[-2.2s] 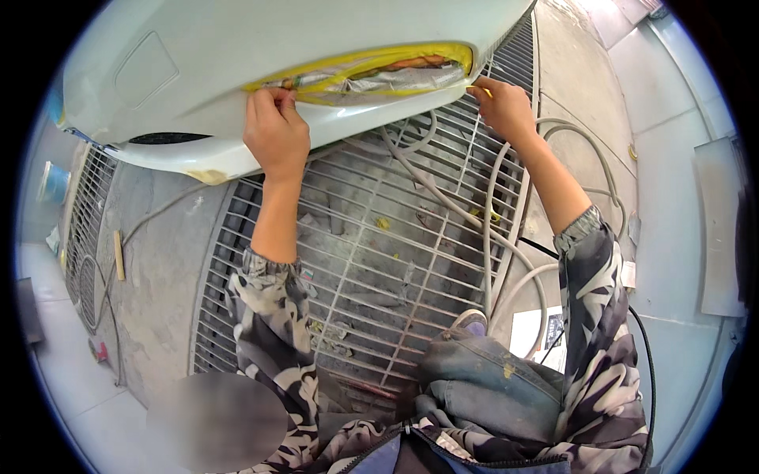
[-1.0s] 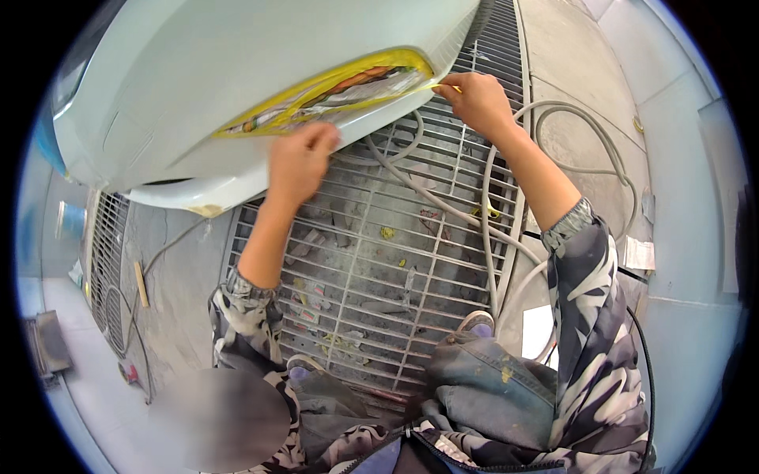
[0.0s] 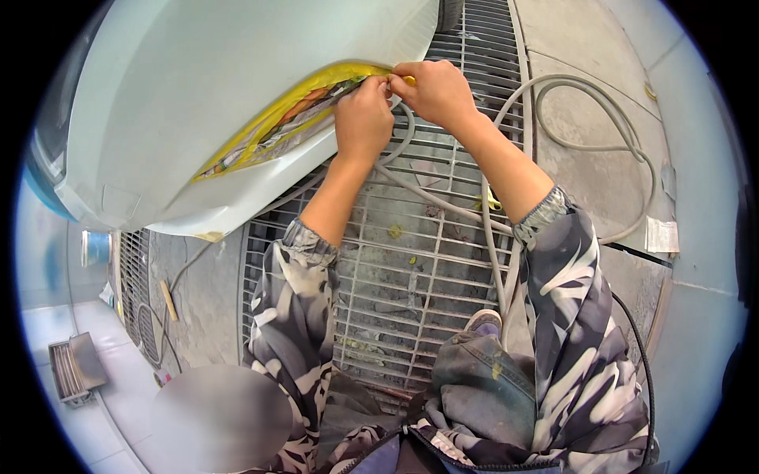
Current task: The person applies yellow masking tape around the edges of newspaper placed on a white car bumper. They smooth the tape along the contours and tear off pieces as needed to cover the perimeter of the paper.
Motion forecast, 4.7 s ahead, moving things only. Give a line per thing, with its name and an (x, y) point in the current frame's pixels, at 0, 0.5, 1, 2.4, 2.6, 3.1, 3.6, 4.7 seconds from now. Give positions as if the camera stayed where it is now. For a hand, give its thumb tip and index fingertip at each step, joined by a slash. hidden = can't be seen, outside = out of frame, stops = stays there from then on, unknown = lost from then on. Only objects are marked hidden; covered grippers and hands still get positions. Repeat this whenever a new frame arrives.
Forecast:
yellow masking tape roll: (409, 81) (463, 104) (474, 128) (387, 153) (395, 156) (397, 158) (412, 155) (386, 123)
left hand: (387, 85)/(390, 87) (388, 86)/(391, 85) (399, 84)/(399, 75) (224, 161)/(244, 156) (220, 154)/(242, 151) (250, 153)/(263, 150) (245, 166)/(259, 163) (278, 140)/(290, 141)
right hand: (397, 79)/(399, 80) (460, 83)/(454, 94) (457, 100)/(453, 110) (387, 152)/(388, 160) (393, 154)/(395, 162) (392, 158)/(395, 165) (410, 156)/(411, 163) (396, 129)/(401, 129)

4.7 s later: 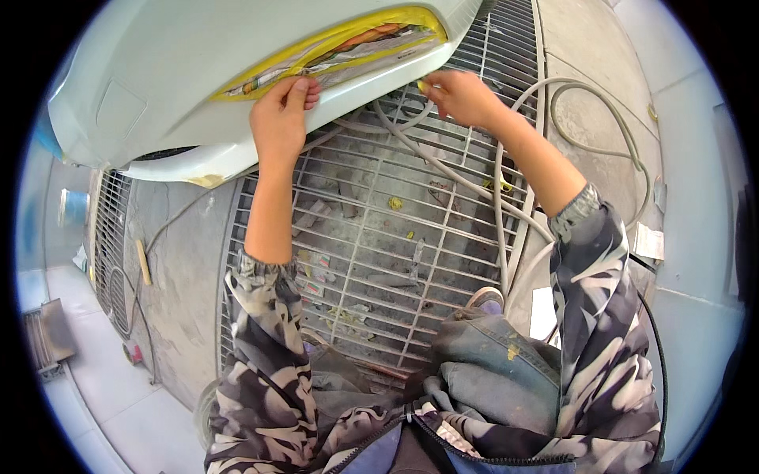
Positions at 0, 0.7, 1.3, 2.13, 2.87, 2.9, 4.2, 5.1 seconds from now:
yellow masking tape roll: (425, 89) (450, 68) (460, 131) (444, 149) (478, 193) (485, 195) (603, 415) hidden
left hand: (313, 82)/(324, 86) (314, 92)/(325, 95) (375, 64)/(385, 66) (313, 283)/(335, 256) (264, 433)/(287, 418) (266, 431)/(288, 417) (276, 376)/(280, 366) outside
right hand: (435, 96)/(437, 97) (442, 68)/(447, 68) (436, 117)/(435, 118) (431, 150)/(429, 147) (456, 203)/(466, 208) (463, 206)/(472, 210) (560, 447)/(573, 397) outside

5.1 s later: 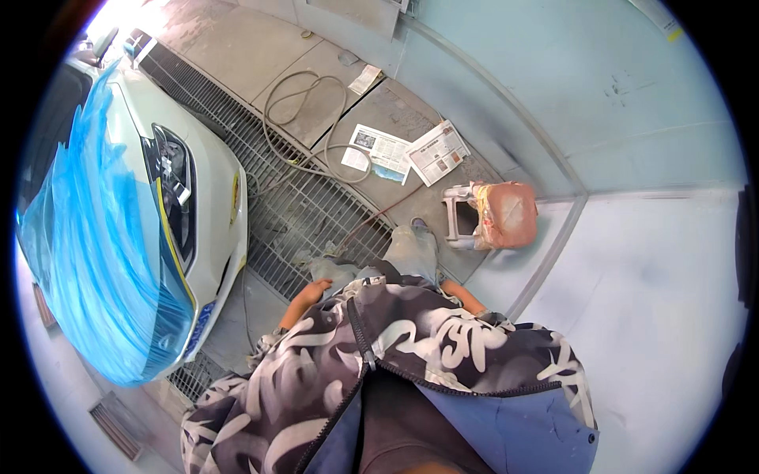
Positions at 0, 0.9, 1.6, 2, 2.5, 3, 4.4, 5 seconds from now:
yellow masking tape roll: hidden hidden outside outside outside outside (349, 63) (199, 291)
newspaper sheet with yellow tape edge: (659, 18) (659, 18) (659, 18) hidden hidden hidden (318, 137) (217, 258)
left hand: (334, 287)/(337, 282) (384, 263)/(387, 265) (439, 202)/(440, 207) (432, 182)/(433, 188) (437, 172)/(438, 178) (449, 160)/(450, 166) (397, 280)/(399, 277) (329, 336)/(328, 332)
right hand: (443, 285)/(440, 283) (465, 219)/(464, 222) outside unknown

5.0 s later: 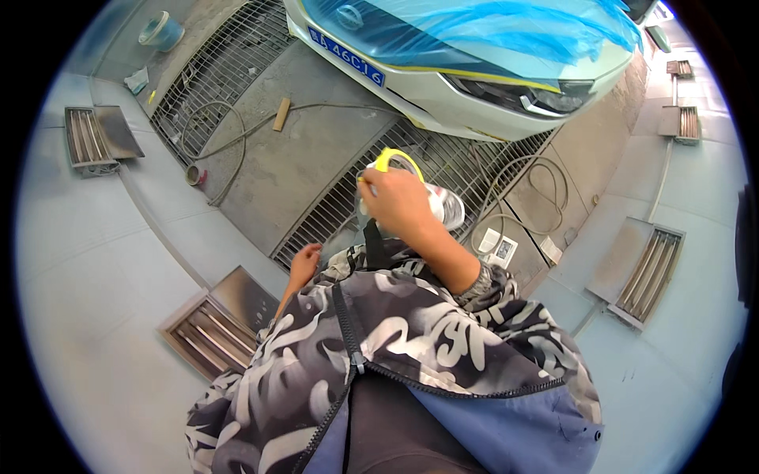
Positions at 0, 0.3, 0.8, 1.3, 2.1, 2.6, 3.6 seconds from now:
yellow masking tape roll: (398, 168) (278, 119) (167, 54) (165, 29) (144, 15) (127, 28) (181, 16)
newspaper sheet with yellow tape edge: (439, 207) (296, 97) (126, 78) (148, 70) (140, 41) outside outside
left hand: (316, 250)/(318, 245) (245, 188)/(241, 177) (182, 109)/(162, 86) (130, 93)/(133, 93) (138, 47)/(141, 50) (159, 7)/(164, 8) outside
right hand: (359, 184)/(368, 185) (250, 165)/(257, 157) (157, 84)/(151, 80) (158, 39)/(165, 18) (148, 9)/(143, 15) (122, 29)/(120, 31) (193, 1)/(201, 5)

